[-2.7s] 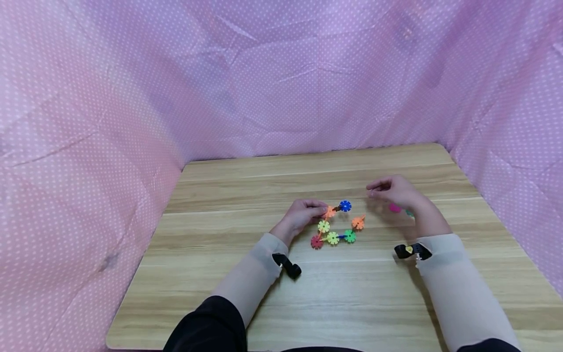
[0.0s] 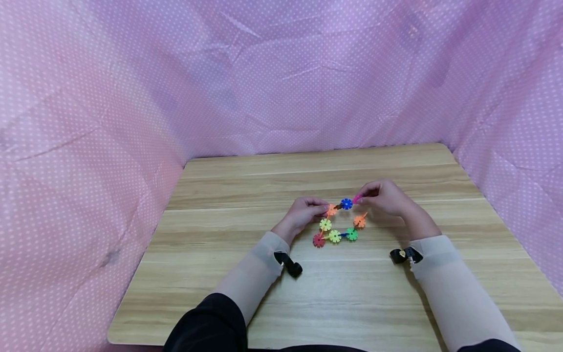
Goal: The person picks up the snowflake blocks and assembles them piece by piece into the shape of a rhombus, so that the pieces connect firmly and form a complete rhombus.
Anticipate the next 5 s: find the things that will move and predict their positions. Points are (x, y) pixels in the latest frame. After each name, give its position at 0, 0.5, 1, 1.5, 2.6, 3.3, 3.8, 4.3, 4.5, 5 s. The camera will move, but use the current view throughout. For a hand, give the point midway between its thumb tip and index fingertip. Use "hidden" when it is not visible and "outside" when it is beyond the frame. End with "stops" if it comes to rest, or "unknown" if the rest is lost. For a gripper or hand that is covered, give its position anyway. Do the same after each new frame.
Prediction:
multicolored snowflake block assembly: (339, 224) (339, 224) (340, 225) (335, 235) stops
pink snowflake block: (356, 199) (354, 199) (351, 199) (342, 204) stops
teal green snowflake block: (414, 211) (414, 211) (414, 211) (414, 211) (412, 209) (404, 205) (368, 201) (353, 200) (349, 200) (345, 201)
right hand: (358, 201) (353, 201) (353, 201) (344, 206) (413, 210) (404, 204) (369, 198) (354, 198) (351, 197) (346, 199)

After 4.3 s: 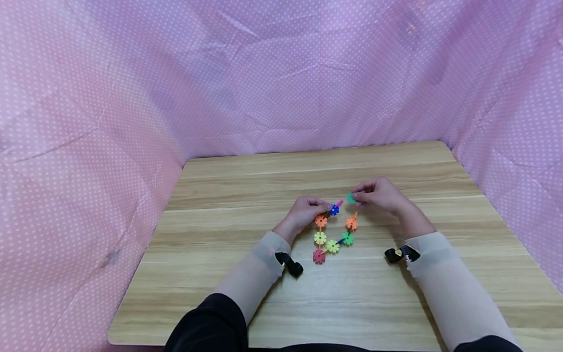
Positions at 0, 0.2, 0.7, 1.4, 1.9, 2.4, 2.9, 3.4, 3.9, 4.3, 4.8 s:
pink snowflake block: (340, 203) (341, 203) (339, 206) (337, 207) (336, 207) (337, 205) (335, 207) (326, 211) stops
teal green snowflake block: (351, 198) (348, 198) (343, 200) (341, 202) (341, 202) (342, 201) (339, 202) (330, 206) stops
right hand: (352, 196) (349, 196) (344, 198) (342, 200) (342, 200) (350, 220) (345, 219) (337, 222) (335, 221) stops

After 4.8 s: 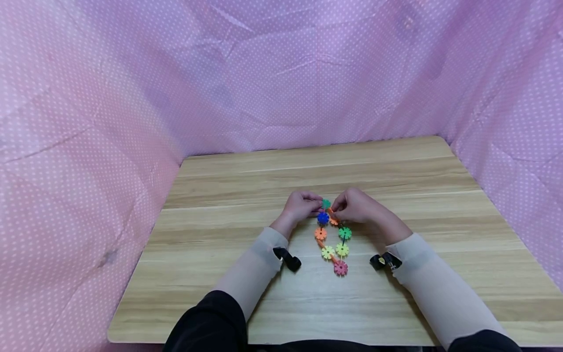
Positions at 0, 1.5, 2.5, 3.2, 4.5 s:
multicolored snowflake block assembly: (333, 239) (336, 237) (339, 232) (338, 227) (334, 222)
left hand: (322, 203) (321, 205) (319, 203) (319, 223) (321, 223)
right hand: (331, 217) (329, 213) (335, 210) (338, 241) (333, 231)

